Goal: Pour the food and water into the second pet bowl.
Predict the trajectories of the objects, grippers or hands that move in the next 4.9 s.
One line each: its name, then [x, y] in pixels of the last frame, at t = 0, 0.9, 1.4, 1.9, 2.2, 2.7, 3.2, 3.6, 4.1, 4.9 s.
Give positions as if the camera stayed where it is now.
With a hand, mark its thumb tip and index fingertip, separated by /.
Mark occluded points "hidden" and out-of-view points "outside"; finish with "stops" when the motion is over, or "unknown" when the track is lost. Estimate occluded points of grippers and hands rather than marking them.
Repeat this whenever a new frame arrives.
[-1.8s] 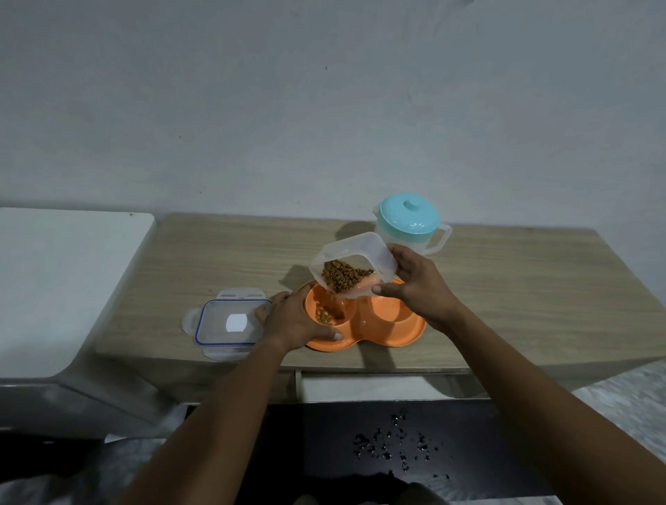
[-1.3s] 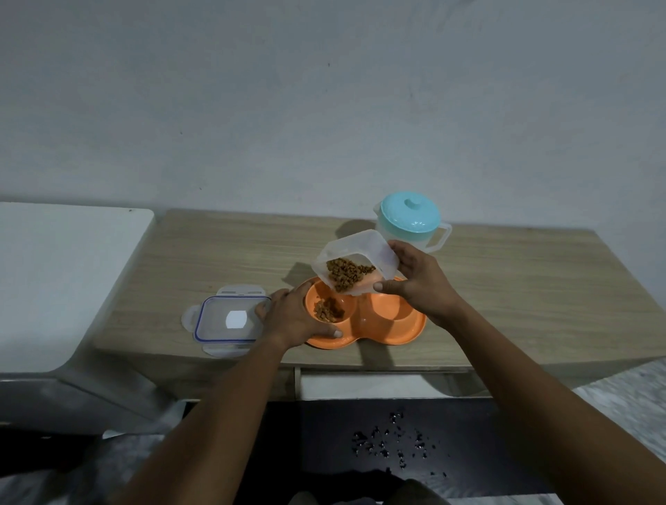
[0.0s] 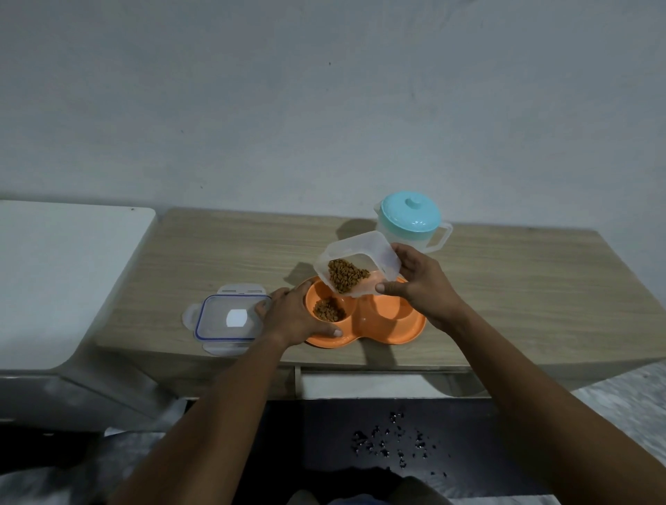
clear plastic food container: [358, 264] [362, 264] [362, 250] [318, 244] stops
pitcher with turquoise lid: [409, 224] [409, 224] [409, 224] [409, 224] [409, 224] [409, 224] [409, 224] [417, 231] [438, 239] [448, 270]
left hand: [342, 332]/[320, 282] [343, 332]/[321, 280] [344, 332]/[319, 279] [340, 325]/[315, 276] [341, 325]/[317, 277] [346, 331]/[317, 290] [357, 327]/[335, 283] [360, 327]/[338, 283] [359, 325]/[334, 281] [356, 328]/[331, 275]
right hand: [378, 291]/[383, 253] [382, 291]/[387, 253] [383, 264]/[386, 249] [336, 242]/[339, 246] [341, 243]/[342, 249] [385, 249]/[381, 247] [445, 203]/[437, 219] [438, 214]/[436, 227] [449, 214]/[473, 235] [423, 256]/[470, 252]

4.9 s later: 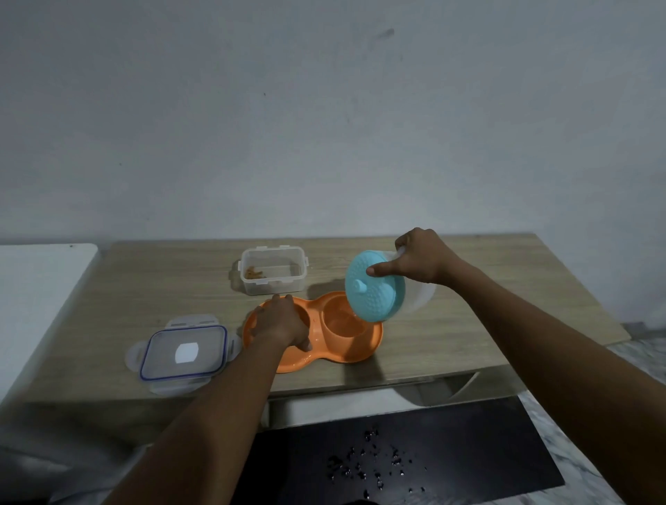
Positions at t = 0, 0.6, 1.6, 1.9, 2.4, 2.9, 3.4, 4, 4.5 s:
pitcher with turquoise lid: [388, 284] [391, 281] [393, 278] [392, 278] [392, 276] [393, 277] [391, 276] [357, 239] [356, 244]
left hand: [311, 350]/[285, 298] [311, 352]/[286, 300] [309, 352]/[286, 303] [310, 351]/[286, 299] [310, 351]/[286, 304] [310, 350]/[286, 303] [310, 349]/[285, 295] [308, 348]/[283, 294] [268, 324]/[255, 328]
right hand: [367, 272]/[410, 264] [367, 269]/[408, 262] [367, 268]/[408, 258] [366, 267]/[407, 257] [367, 266]/[405, 256] [367, 266]/[404, 251] [392, 254]/[428, 259] [374, 220]/[385, 239] [375, 306]/[373, 321]

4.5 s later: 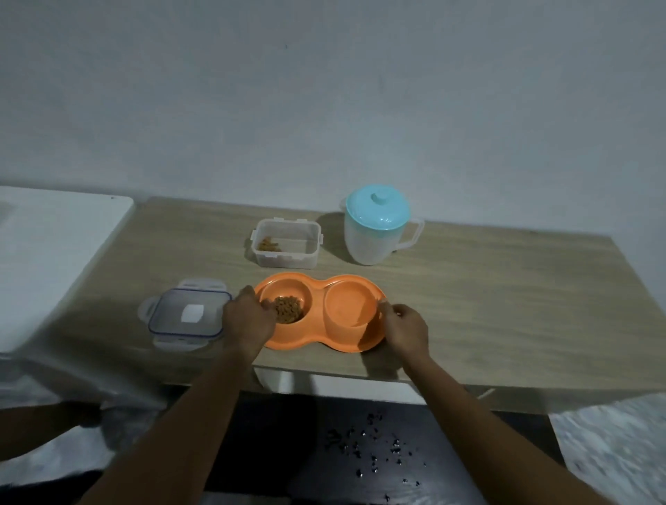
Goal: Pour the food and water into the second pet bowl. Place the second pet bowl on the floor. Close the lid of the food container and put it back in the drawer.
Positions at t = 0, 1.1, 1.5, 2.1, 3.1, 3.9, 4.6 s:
orange double pet bowl: [319, 311] outside outside outside [591, 390] [582, 392] [582, 392]
left hand: [268, 300]/[257, 301] outside outside outside [577, 390]/[565, 378] [642, 383]/[625, 370] outside
right hand: [384, 299]/[380, 313] outside outside outside [624, 393]/[624, 394] outside outside

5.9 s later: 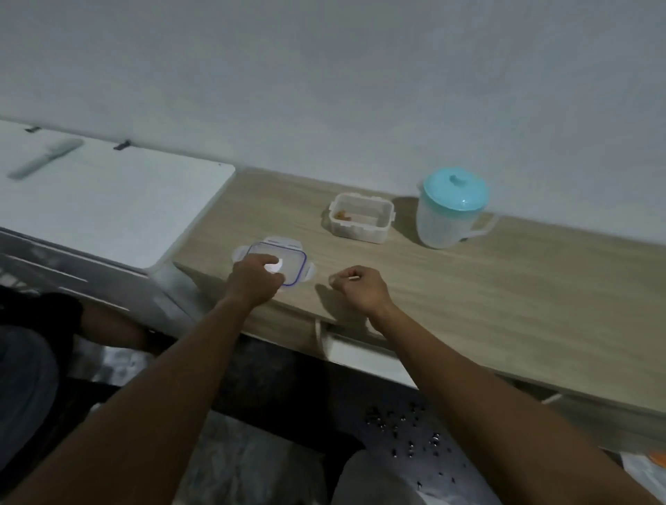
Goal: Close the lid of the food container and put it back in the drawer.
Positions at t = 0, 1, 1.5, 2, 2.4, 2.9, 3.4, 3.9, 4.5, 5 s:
clear plastic food container: [361, 218] [361, 218] [361, 218] [361, 218] [361, 218] [361, 218] [355, 220] [357, 218] [352, 236] [317, 316]
clear lid with blue seal: [277, 262] [287, 240] [347, 179] [359, 201] [357, 206] [358, 206] [357, 206] [358, 205] [351, 225] [309, 309]
left hand: [283, 276]/[277, 261] [268, 219]/[275, 215] [312, 175]/[320, 170] [332, 200]/[327, 193] [332, 207]/[327, 202] [333, 202]/[327, 207] [338, 231]/[349, 192] [346, 233]/[340, 211] [338, 259]/[327, 234] [289, 341]/[285, 308]
right hand: [329, 279]/[334, 283] [319, 274]/[315, 269] [391, 195]/[381, 196] [380, 214]/[391, 208] [373, 219]/[391, 216] [372, 217]/[379, 231] [358, 239]/[373, 195] [362, 239]/[375, 227] [360, 263]/[376, 240] [324, 348]/[352, 322]

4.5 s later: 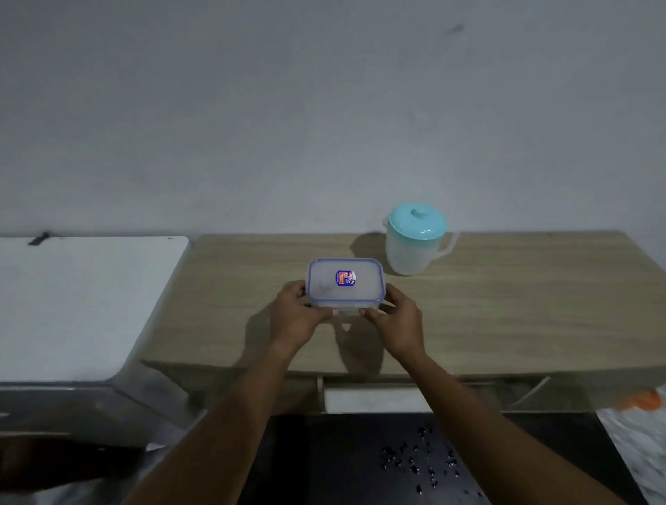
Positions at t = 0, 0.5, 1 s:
clear plastic food container: [346, 288] [344, 384] [382, 438]
clear lid with blue seal: [346, 279] [343, 372] [382, 428]
left hand: [340, 315]/[319, 291] [327, 423]/[308, 387] [363, 476]/[348, 434]
right hand: [360, 313]/[370, 286] [360, 416]/[377, 378] [402, 479]/[419, 436]

